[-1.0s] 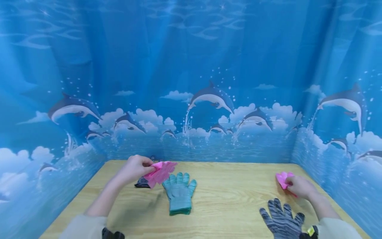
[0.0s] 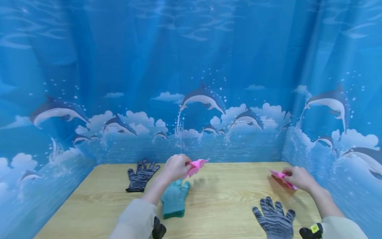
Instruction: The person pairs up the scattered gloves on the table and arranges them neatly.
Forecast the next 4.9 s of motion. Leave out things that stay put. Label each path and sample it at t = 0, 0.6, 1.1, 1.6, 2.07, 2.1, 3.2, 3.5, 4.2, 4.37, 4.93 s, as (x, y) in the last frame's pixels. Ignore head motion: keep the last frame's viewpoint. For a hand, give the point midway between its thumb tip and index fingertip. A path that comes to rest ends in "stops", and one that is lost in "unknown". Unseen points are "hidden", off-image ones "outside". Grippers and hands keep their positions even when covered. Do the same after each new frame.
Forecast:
pink knit glove: (196, 166) (217, 184) (213, 186) (212, 189) (213, 192) (213, 193) (209, 199) stops
pink knit glove: (282, 179) (282, 177) (281, 175) (278, 172) (269, 169) (269, 169) (246, 168) (238, 170) (215, 165) (211, 168) (207, 177)
left hand: (191, 166) (207, 184) (209, 199) (212, 206) (209, 214) (209, 214) (205, 220) (205, 224) stops
right hand: (282, 178) (284, 175) (284, 172) (280, 167) (273, 166) (273, 166) (250, 165) (241, 168) (222, 168) (218, 170) (212, 176)

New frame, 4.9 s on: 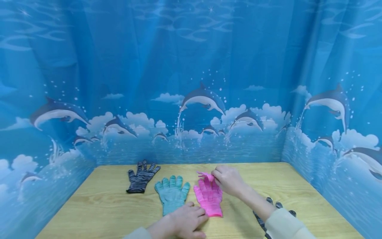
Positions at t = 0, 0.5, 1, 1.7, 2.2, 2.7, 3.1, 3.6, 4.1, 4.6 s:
pink knit glove: (207, 177) (205, 183) (204, 184) (205, 187) (206, 189) (207, 192) (207, 193) (208, 194) stops
left hand: (207, 227) (208, 228) (208, 228) (206, 228) (205, 228) (205, 228) (205, 227) (203, 216) (205, 218) (207, 222)
right hand: (212, 176) (210, 186) (210, 189) (209, 196) (208, 200) (210, 205) (210, 209) (207, 213) (215, 213) (214, 217)

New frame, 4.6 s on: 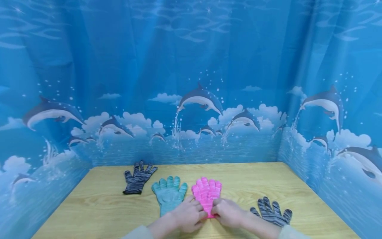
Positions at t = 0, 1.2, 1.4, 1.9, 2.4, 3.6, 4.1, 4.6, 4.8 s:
right hand: (212, 217) (219, 185) (220, 185) (217, 185) (217, 185) (220, 187) (219, 184) (213, 185) (212, 185)

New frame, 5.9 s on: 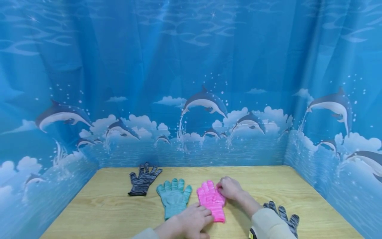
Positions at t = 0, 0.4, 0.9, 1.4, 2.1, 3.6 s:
left hand: (213, 231) (208, 210) (208, 207) (206, 206) (209, 200) (209, 201)

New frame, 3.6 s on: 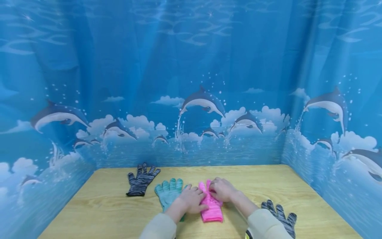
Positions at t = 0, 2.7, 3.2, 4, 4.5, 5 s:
black and gray striped glove: (282, 218) hidden (269, 222) (274, 224) (274, 222) (277, 220)
left hand: (207, 201) (139, 197) (138, 198) (138, 185) (137, 182) (136, 167)

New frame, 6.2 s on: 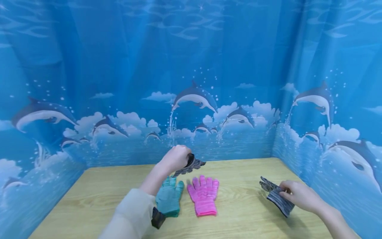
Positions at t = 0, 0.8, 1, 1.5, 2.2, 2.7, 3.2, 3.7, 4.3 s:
black and gray striped glove: (191, 164) (233, 173) (241, 177) (235, 185) (245, 191) (244, 192) (244, 197) stops
black and gray striped glove: (277, 197) (279, 191) (282, 190) (285, 191) (285, 191) (278, 189) (273, 188) (258, 184) (247, 180)
left hand: (188, 158) (227, 170) (236, 175) (250, 195) (253, 212) (255, 219) (253, 226) (250, 225) (244, 224)
right hand: (279, 194) (282, 188) (284, 187) (288, 188) (287, 187) (281, 187) (275, 187) (264, 183) (252, 178)

